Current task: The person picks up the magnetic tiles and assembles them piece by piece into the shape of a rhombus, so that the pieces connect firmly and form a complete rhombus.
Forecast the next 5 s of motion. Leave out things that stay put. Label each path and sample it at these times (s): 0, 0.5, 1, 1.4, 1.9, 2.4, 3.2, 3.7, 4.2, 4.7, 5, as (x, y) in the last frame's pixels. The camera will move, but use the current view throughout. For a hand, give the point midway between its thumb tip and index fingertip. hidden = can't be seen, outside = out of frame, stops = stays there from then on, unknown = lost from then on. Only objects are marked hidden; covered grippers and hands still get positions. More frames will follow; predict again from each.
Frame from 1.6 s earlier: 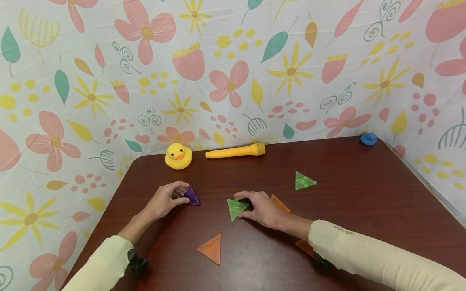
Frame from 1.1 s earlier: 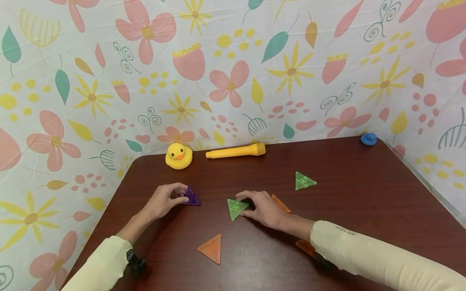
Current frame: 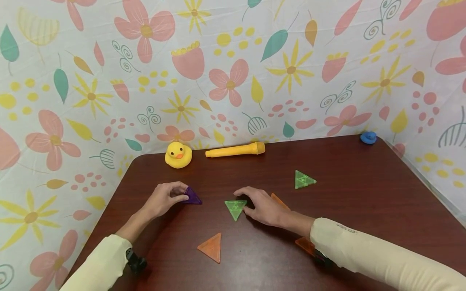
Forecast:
purple triangular magnetic tile: (193, 196) (194, 196) (196, 196) (198, 195) (207, 192) (216, 191) (227, 196) (229, 197) stops
left hand: (196, 195) (198, 194) (200, 194) (203, 193) (211, 191) (221, 190) (230, 197) (233, 198) (233, 199) (235, 202) (235, 203)

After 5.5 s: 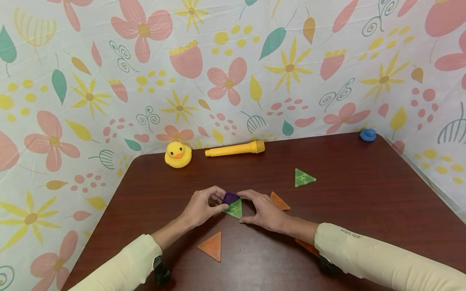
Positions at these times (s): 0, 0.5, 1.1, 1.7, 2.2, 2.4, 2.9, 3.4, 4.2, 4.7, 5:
left hand: (235, 202) (232, 202) (222, 205) (220, 219) (224, 235) (225, 237) (225, 241) (225, 243) (226, 241) (226, 239) (225, 237)

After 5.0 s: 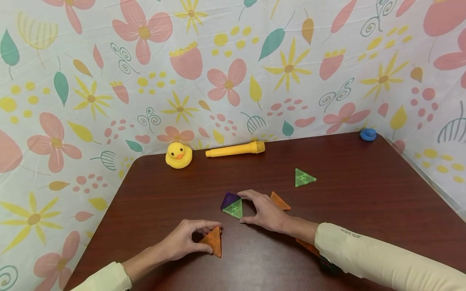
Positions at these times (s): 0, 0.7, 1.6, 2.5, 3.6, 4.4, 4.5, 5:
orange triangular magnetic tile: (214, 241) (213, 243) (213, 242) (225, 212) (232, 211) stops
left hand: (225, 237) (222, 236) (218, 237) (228, 209) (237, 208) (236, 207) stops

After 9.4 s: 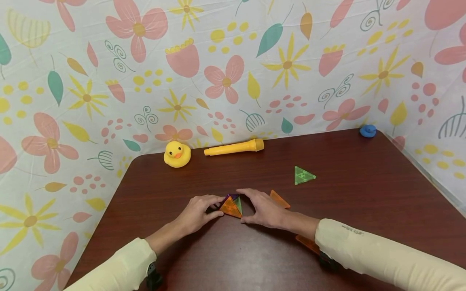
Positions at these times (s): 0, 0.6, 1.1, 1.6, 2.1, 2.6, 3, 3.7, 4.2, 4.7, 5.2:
left hand: (233, 208) (232, 207) (232, 200) (236, 196) (238, 199) (242, 192) (257, 182) (283, 200) (284, 210) stops
right hand: (246, 205) (247, 203) (261, 193) (276, 196) (281, 199) (281, 201) (282, 195) (307, 169) (305, 174) stops

